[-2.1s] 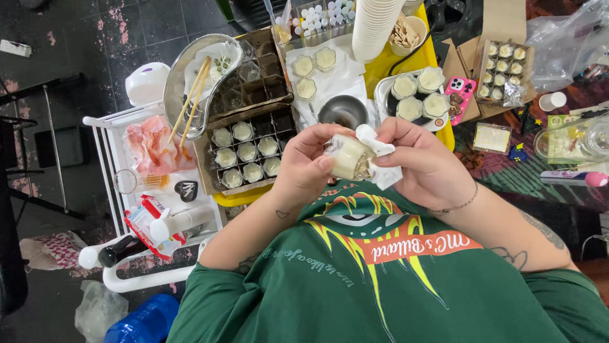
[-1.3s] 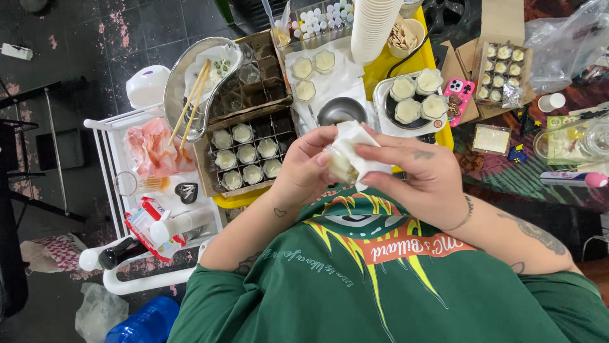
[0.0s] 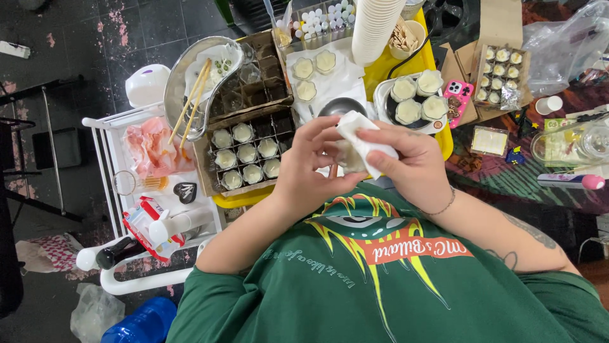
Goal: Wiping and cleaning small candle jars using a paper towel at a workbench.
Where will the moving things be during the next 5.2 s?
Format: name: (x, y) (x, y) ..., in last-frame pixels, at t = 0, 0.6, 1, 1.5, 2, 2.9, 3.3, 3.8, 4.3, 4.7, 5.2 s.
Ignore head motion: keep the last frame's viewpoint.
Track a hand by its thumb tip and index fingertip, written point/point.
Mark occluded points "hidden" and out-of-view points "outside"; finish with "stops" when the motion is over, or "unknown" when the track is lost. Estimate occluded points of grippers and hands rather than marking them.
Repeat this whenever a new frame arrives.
small glass candle jar with cream wax: (350, 155) (359, 161) (372, 175) (327, 84) (326, 90) stops
small glass candle jar with cream wax: (267, 147) (267, 147) (267, 147) (267, 147) (267, 147) (267, 147) (267, 147) (267, 152) (261, 154) (280, 165) (344, 166)
white paper towel: (366, 141) (364, 140) (381, 146) (402, 153) (401, 170) (374, 168) (373, 173) (381, 175) (380, 177) (377, 174) (373, 165)
left hand: (360, 176)/(334, 119) (365, 178)/(368, 146) (362, 189)/(363, 180) (334, 98)/(329, 57) (320, 85)/(339, 68) (274, 165)/(254, 155) (279, 158)/(253, 150) (277, 159)/(259, 153) (273, 159)/(252, 149) (274, 156)/(285, 147) (332, 170)/(332, 143)
right hand: (373, 156)/(363, 136) (377, 132)/(357, 135) (369, 145)/(355, 151) (424, 131)/(395, 161) (402, 165)/(389, 163) (372, 165)/(365, 152) (369, 175)/(363, 158) (377, 175)/(370, 160) (377, 176)/(372, 160) (376, 171)/(364, 160) (371, 158)/(358, 145)

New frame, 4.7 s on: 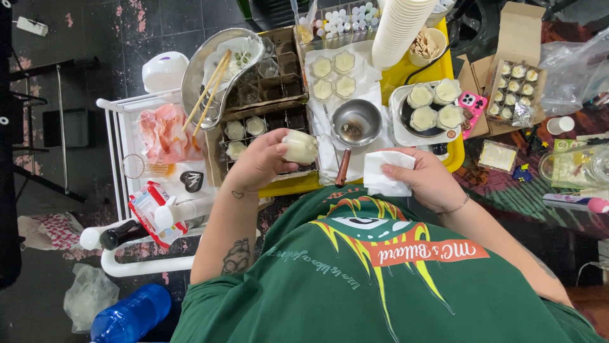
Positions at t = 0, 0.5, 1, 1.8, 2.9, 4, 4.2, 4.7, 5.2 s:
small glass candle jar with cream wax: (300, 148) (356, 152) (381, 153) (381, 148) (358, 156) (368, 171) (374, 171) (380, 163) (382, 163)
white paper towel: (386, 172) (383, 162) (385, 167) (389, 144) (363, 168) (386, 161) (383, 155) (378, 150) (376, 152)
left hand: (287, 145)/(297, 138) (344, 162)/(346, 137) (371, 170)/(371, 135) (375, 166)/(357, 122) (360, 173)/(362, 141) (362, 198)/(360, 129) (363, 192)/(368, 139) (375, 185)/(366, 126) (356, 204)/(358, 141)
right hand: (385, 169)/(375, 158) (382, 155)/(371, 142) (398, 131)/(371, 132) (387, 152)/(388, 127) (365, 177)/(361, 152) (407, 140)/(369, 139) (412, 138)/(367, 136) (400, 151)/(365, 140) (400, 154)/(364, 146)

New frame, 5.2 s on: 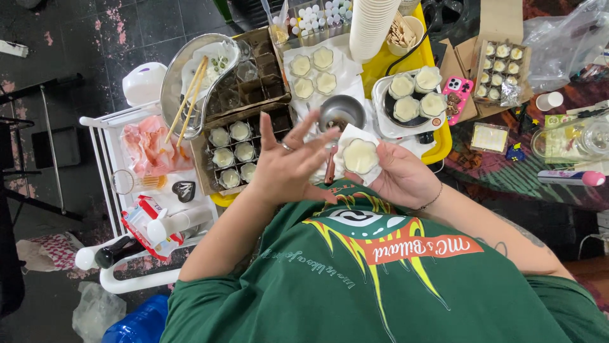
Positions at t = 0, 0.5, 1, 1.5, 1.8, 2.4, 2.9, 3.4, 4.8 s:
small glass candle jar with cream wax: (360, 156) (350, 144) (347, 161) (347, 157) (351, 167) (353, 153) (355, 155) (360, 158) (359, 153)
white paper towel: (358, 145) (367, 132) (362, 157) (368, 158) (372, 149) (368, 142) (371, 144) (372, 143) (368, 138)
left hand: (342, 199)/(336, 136) (357, 158)/(339, 125) (355, 174)/(351, 138) (348, 180)/(344, 138) (348, 186)/(351, 144) (360, 167)/(347, 134) (358, 172)/(350, 141) (351, 168)/(354, 148) (352, 156)/(354, 135)
right hand: (381, 145)/(346, 139) (376, 140)/(356, 127) (352, 185)/(351, 138) (358, 175)/(368, 142) (402, 118)/(350, 129) (369, 149)/(365, 139) (370, 134)/(367, 135) (393, 117)/(348, 124) (369, 141)/(356, 106)

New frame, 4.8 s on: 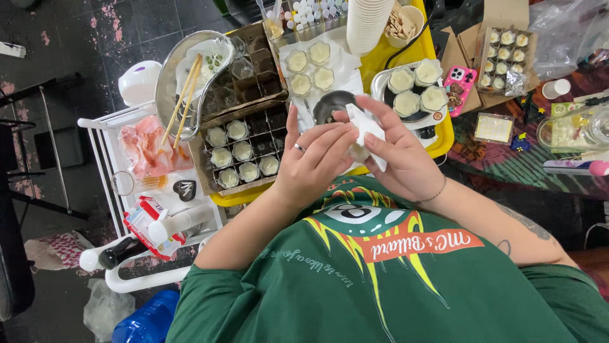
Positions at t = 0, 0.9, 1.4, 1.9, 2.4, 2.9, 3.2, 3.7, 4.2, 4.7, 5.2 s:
small glass candle jar with cream wax: (359, 149) (350, 153) (361, 157) (356, 166) (340, 136) (344, 143) (360, 153) (342, 133) (349, 147) (341, 141) (348, 153)
white paper towel: (367, 133) (368, 145) (381, 130) (377, 129) (363, 147) (355, 145) (376, 120) (369, 138) (362, 148) (376, 133) (363, 149)
left hand: (352, 152)/(353, 131) (353, 159)/(346, 135) (360, 173)/(349, 137) (342, 174)/(358, 152) (324, 135)/(346, 127) (346, 149)/(342, 122) (357, 167)/(354, 135) (329, 132)/(347, 128) (342, 148)/(347, 135) (327, 141)/(344, 131) (350, 170)/(348, 137)
right hand: (368, 136)/(355, 101) (369, 147)/(352, 121) (398, 112)/(364, 104) (392, 123)/(368, 107) (377, 147)/(365, 124) (358, 146)/(366, 138) (374, 116)/(377, 116) (380, 147)/(374, 127) (365, 141)/(362, 133) (393, 117)/(372, 107) (364, 141)/(350, 128)

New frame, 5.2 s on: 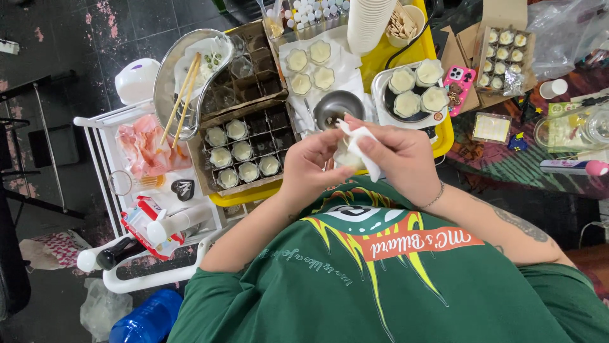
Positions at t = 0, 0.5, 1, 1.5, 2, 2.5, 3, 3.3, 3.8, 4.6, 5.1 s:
small glass candle jar with cream wax: (348, 153) (352, 158) (355, 156) (401, 135) (397, 134) (390, 136) (389, 134) (391, 134) (386, 135) stops
white paper towel: (364, 150) (379, 159) (380, 163) (420, 149) (417, 148) (411, 149) (411, 149) (410, 148) (407, 149) stops
left hand: (350, 171)/(348, 137) (356, 181)/(348, 142) (359, 180)/(345, 128) (323, 155)/(321, 123) (319, 158)/(314, 128) (245, 121)/(302, 108) (306, 156)/(314, 106) (320, 160)/(316, 121) (324, 164)/(320, 126) (323, 165)/(309, 122) (315, 150)/(298, 111)
right hand: (364, 142)/(350, 129) (377, 129)/(349, 138) (377, 139)/(356, 137) (426, 124)/(393, 125) (423, 124)/(391, 125) (415, 126)/(387, 126) stops

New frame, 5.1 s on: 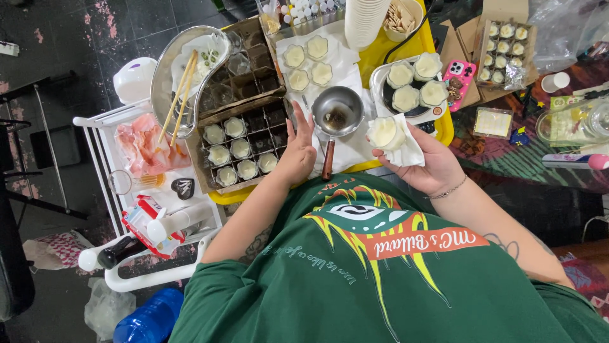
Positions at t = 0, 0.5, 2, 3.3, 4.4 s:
small glass candle jar with cream wax: (383, 132) (382, 133) (365, 137) (343, 134) (336, 136)
white paper towel: (405, 147) (404, 148) (386, 139) (383, 131) (375, 141)
left hand: (314, 148)/(297, 109) (315, 146)/(298, 106) (321, 167)/(329, 128) (338, 146)/(325, 93) (319, 138)/(313, 111)
right hand: (411, 124)/(385, 123) (410, 124)/(383, 124) (388, 117)/(368, 117) (399, 110)/(377, 105) (370, 136)/(357, 120)

